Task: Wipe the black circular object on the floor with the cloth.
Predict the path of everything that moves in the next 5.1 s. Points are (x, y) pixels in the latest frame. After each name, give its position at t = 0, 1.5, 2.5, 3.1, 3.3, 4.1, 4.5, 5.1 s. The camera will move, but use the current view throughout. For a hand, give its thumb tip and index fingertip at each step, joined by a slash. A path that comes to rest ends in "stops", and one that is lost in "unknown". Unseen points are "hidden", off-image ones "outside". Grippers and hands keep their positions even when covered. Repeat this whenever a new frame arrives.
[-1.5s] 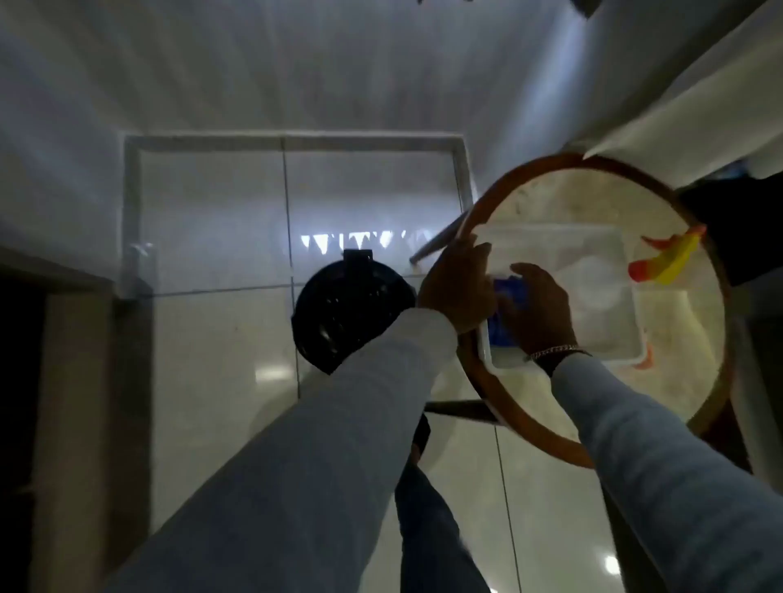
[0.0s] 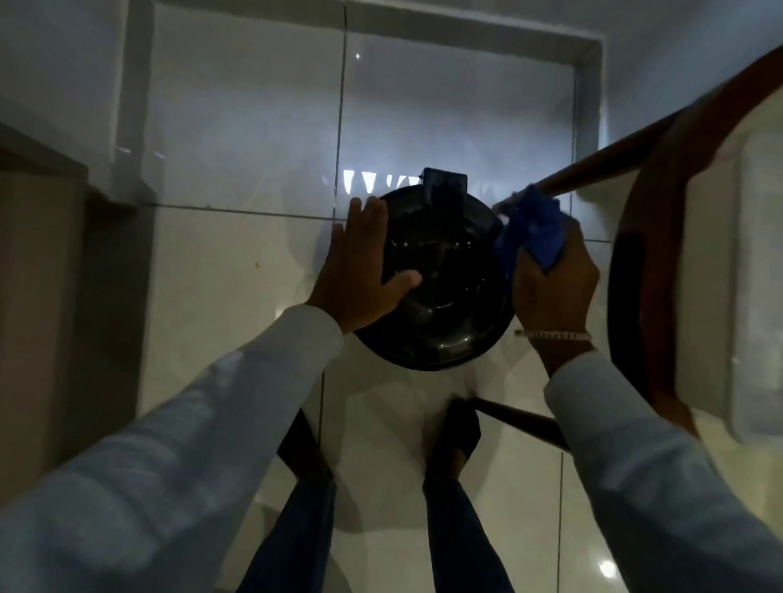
blue cloth: (531, 229) (455, 249) (455, 265) (422, 299) (429, 294) (419, 285) (421, 288) (406, 232)
left hand: (418, 272)/(381, 199) (412, 323)/(423, 221) (413, 321)/(415, 214) (393, 284)/(396, 212) (461, 357)/(456, 279) (434, 320)/(442, 283) (428, 319)/(442, 285) (402, 236)/(406, 208)
right hand: (525, 238)/(534, 217) (416, 260)/(448, 228) (424, 281)/(450, 249) (472, 266)/(489, 230) (484, 249)/(492, 223) stops

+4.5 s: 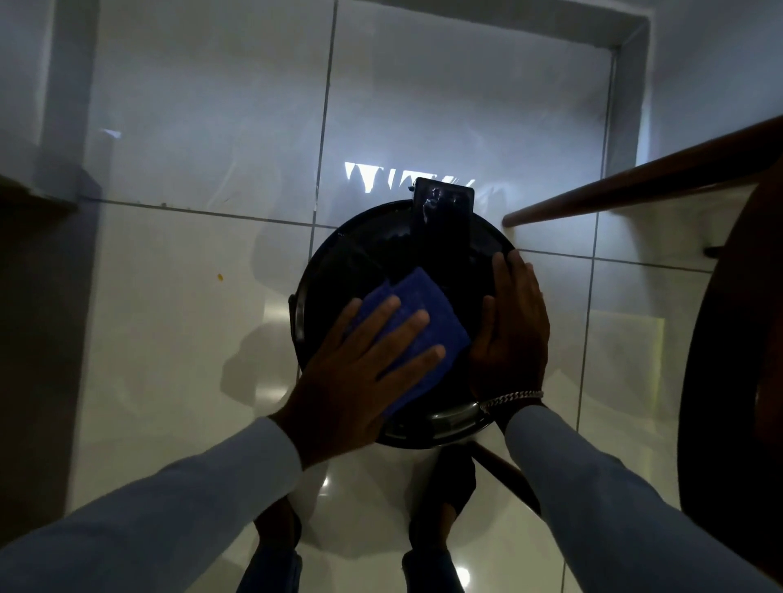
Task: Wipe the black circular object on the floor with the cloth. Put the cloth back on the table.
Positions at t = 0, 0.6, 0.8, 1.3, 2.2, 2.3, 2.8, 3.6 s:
blue cloth: (406, 336) (384, 269) (367, 242) (346, 279) (363, 262) (358, 252) (377, 354) (445, 450)
left hand: (410, 386)/(433, 339) (373, 282)/(383, 239) (380, 289)/(386, 230) (367, 297)/(370, 244) (409, 279)/(414, 232) (401, 245)/(400, 204) (434, 375)/(424, 323) (455, 492)/(430, 427)
right hand: (488, 296)/(502, 258) (486, 293)/(503, 256) (485, 293)/(502, 256) (485, 296)/(503, 255) (457, 306)/(480, 257) (456, 303)/(478, 256) (455, 302)/(477, 258) (484, 497)/(503, 482)

